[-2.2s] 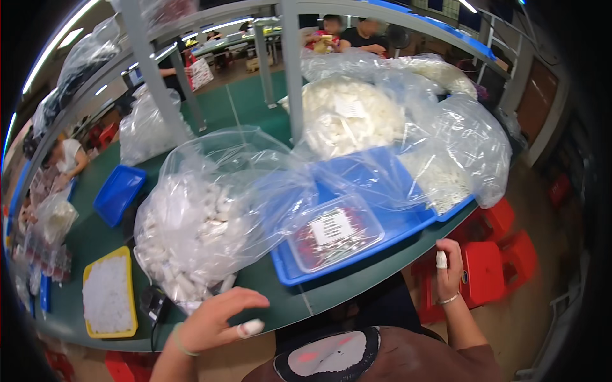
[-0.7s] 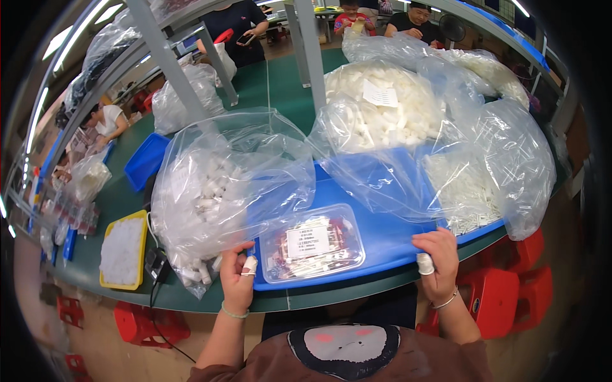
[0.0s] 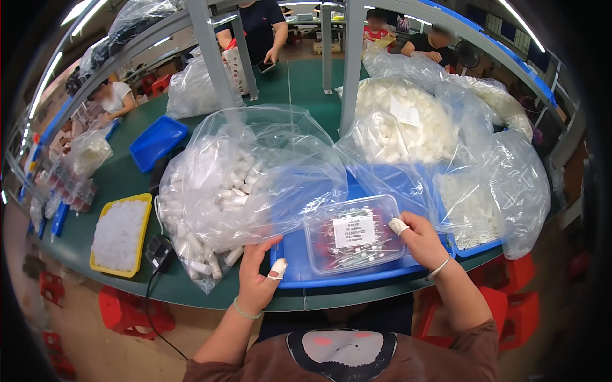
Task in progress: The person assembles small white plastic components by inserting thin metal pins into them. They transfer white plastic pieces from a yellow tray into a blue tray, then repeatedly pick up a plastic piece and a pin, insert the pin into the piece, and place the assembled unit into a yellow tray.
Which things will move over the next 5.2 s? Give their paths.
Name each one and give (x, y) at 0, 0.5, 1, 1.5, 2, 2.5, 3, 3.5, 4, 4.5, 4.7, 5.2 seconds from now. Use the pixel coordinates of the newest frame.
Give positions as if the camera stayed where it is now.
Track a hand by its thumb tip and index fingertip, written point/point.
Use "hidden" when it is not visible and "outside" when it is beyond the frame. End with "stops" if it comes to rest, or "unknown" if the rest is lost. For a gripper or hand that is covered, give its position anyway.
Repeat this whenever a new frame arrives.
clear box of red and white pins: (354, 236) (362, 240) (360, 237) (360, 237) (360, 237) (360, 237) (358, 240) (368, 231) (370, 238) (376, 238) (373, 236) (369, 237)
clear lid with white label: (354, 231) (361, 233) (360, 233) (360, 233) (360, 233) (360, 233) (358, 233) (371, 225) (373, 232) (379, 232) (376, 230) (371, 231)
clear bag of white tubes: (234, 191) (234, 191) (238, 180) (229, 188) (231, 193) (224, 192) (226, 178) stops
left hand: (287, 263)/(282, 242) (323, 271)/(311, 235) (277, 215)/(283, 187) (188, 168)/(185, 153) (192, 173)/(187, 141) (212, 188)/(219, 166) (324, 249)/(333, 207) (339, 230)/(337, 201) (336, 232)/(345, 218) (342, 225)/(346, 205) (342, 226)/(346, 219) (333, 229)/(338, 214)
right hand: (394, 225)/(394, 233) (395, 221)/(403, 212) (448, 179)/(442, 149) (410, 109)/(409, 97) (453, 125)/(450, 99) (415, 137)/(407, 125) (340, 216)/(338, 195) (340, 199)/(344, 194) (332, 203)/(336, 202) (338, 199)/(348, 199) (335, 202)/(344, 199) (327, 203)/(335, 202)

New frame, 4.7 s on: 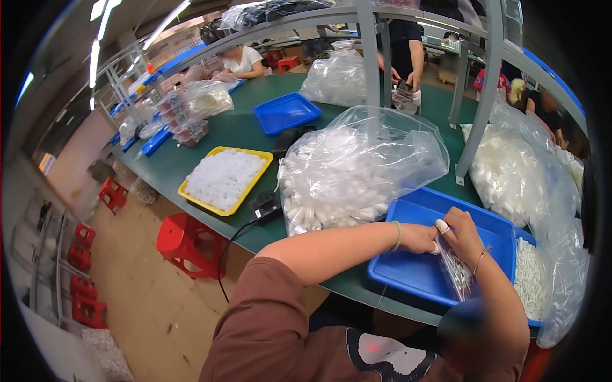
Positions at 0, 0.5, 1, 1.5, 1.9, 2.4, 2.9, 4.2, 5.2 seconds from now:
clear box of red and white pins: (455, 269) (456, 268) (461, 260) (466, 257) (468, 259) (472, 260) (471, 257) (463, 265) (475, 261)
clear lid with white label: (459, 265) (456, 264) (463, 253) (469, 249) (471, 250) (474, 252) (472, 250) (470, 262) (471, 251)
left hand: (434, 250)/(438, 246) (428, 249)/(435, 239) (429, 235)/(434, 229) (438, 242)/(444, 224) (433, 254)/(447, 221) (435, 257)/(451, 223) (436, 258)/(451, 226) (453, 258)/(452, 237) (434, 248)/(447, 228)
right hand: (439, 226)/(446, 227) (434, 223)/(438, 226) (431, 226)/(437, 221) (433, 207)/(438, 214) (435, 206)/(438, 211) (442, 205)/(444, 209) (440, 207)/(444, 212) (450, 209)/(463, 217) (439, 197)/(442, 209)

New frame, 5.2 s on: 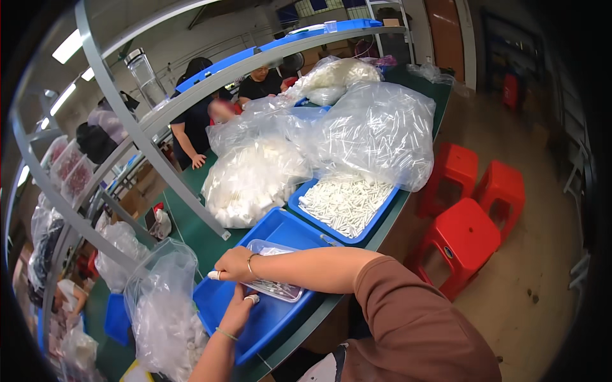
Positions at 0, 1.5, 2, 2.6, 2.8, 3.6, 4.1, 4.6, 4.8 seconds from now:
clear box of red and white pins: (274, 274) (263, 273) (254, 283) stops
clear lid with white label: (275, 265) (237, 232) (265, 281) (193, 323) (229, 336) (248, 339) (248, 339) (244, 342) (235, 341)
left hand: (256, 298)/(249, 274) (238, 284)/(244, 278) (233, 290)/(250, 281) (172, 355)/(177, 349) (194, 360)/(202, 357) (213, 359)/(225, 357) (215, 362)/(226, 358) (216, 358)/(227, 355) (211, 361)/(219, 357)
right hand: (212, 277)/(229, 275) (251, 184)/(265, 199) (299, 343)/(306, 311) (337, 246)/(338, 232) (341, 250)/(338, 236) (350, 266)/(344, 252) (344, 259)/(338, 247) (347, 245)/(338, 235) (331, 240)/(324, 226)

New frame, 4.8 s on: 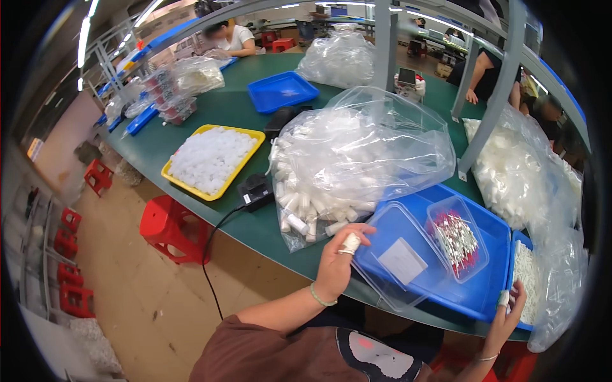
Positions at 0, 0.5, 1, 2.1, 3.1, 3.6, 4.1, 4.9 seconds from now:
clear box of red and white pins: (456, 240) (454, 239) (494, 242) (531, 277) stops
clear lid with white label: (401, 258) (393, 219) (409, 208) (505, 265) (510, 238) (512, 248) (513, 240) (508, 255)
yellow tray: (213, 160) (213, 160) (213, 160) (213, 160) (213, 159) (215, 159) (205, 168) (195, 161)
pile of small white plastic pieces: (212, 159) (212, 159) (212, 159) (212, 159) (213, 158) (215, 157) (202, 167) (191, 155)
left hand: (353, 238)/(364, 244) (329, 204)/(348, 203) (345, 209)/(363, 204) (320, 199)/(326, 179) (183, 173)/(193, 171) (183, 176)/(191, 168) (166, 189)/(173, 178) (126, 184)/(146, 165)
right hand: (506, 295)/(513, 281) (476, 243)/(477, 244) (518, 259)/(510, 261) (521, 289)/(519, 276) (530, 263)/(526, 249) (529, 270)/(525, 254) (516, 279)/(521, 263) (518, 285)/(516, 268)

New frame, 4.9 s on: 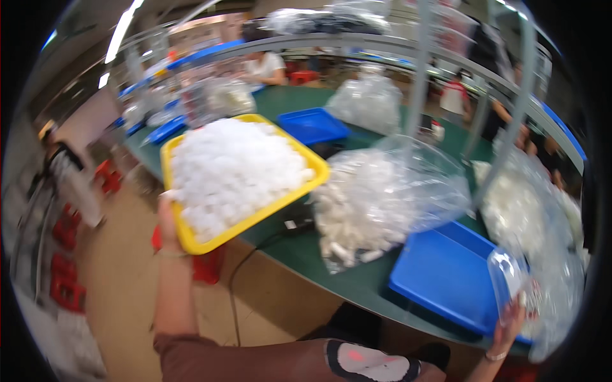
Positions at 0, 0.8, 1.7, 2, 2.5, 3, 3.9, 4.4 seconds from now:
clear lid with white label: (511, 281) (552, 278) (517, 299) (527, 292) (530, 279) (535, 280) (548, 273) (565, 239)
yellow tray: (241, 181) (456, 259) (451, 338) (456, 336) (461, 324) (464, 328) (472, 328) (489, 277)
pile of small white plastic pieces: (237, 175) (458, 248) (458, 333) (465, 328) (471, 313) (476, 311) (486, 298) (499, 244)
left hand: (173, 190)/(196, 176) (400, 214)/(427, 215) (428, 301)/(437, 308) (436, 291)/(446, 299) (436, 255)/(452, 257) (448, 280)/(452, 267) (440, 318)/(449, 284) (453, 264)/(450, 234)
right hand: (519, 305)/(518, 291) (548, 310)/(552, 289) (522, 337)/(521, 325) (530, 328)/(527, 321) (535, 317)/(530, 304) (538, 318)/(532, 304) (547, 320)/(548, 301) (559, 293)/(555, 272)

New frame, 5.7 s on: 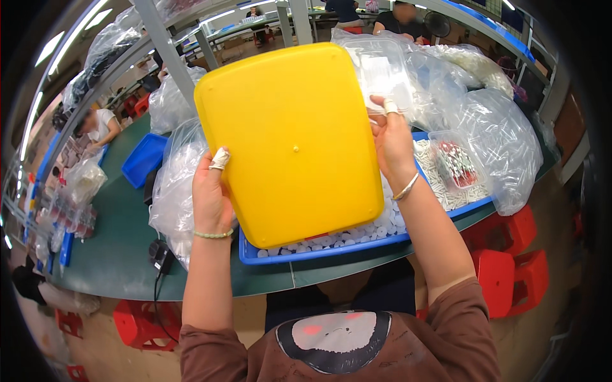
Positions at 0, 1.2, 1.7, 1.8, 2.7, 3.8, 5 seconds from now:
large blue tray: (330, 234) (330, 234) (330, 234) (330, 234) (287, 199) (288, 207) (273, 215)
clear lid with white label: (382, 78) hidden (536, 210) (551, 227) (559, 238) (504, 274) (460, 257)
yellow tray: (295, 148) (404, 200) (442, 198) (471, 194) (473, 212) (423, 242) (379, 208)
pile of small white plastic pieces: (344, 237) (344, 237) (344, 237) (344, 237) (285, 200) (288, 209) (271, 216)
clear bag of white tubes: (179, 191) (179, 191) (179, 191) (179, 191) (172, 197) (171, 208) (171, 208)
left hand: (223, 149)/(227, 141) (369, 242)/(383, 239) (392, 251)/(409, 245) (335, 199)/(342, 185) (226, 194)/(222, 183) (232, 230)/(236, 211) (354, 290)/(379, 280)
right hand: (391, 102)/(374, 99) (501, 206)/(485, 185) (508, 237)/(496, 218) (522, 244)/(510, 225) (528, 263)/(523, 243) (468, 291)/(477, 273) (471, 277)/(454, 278)

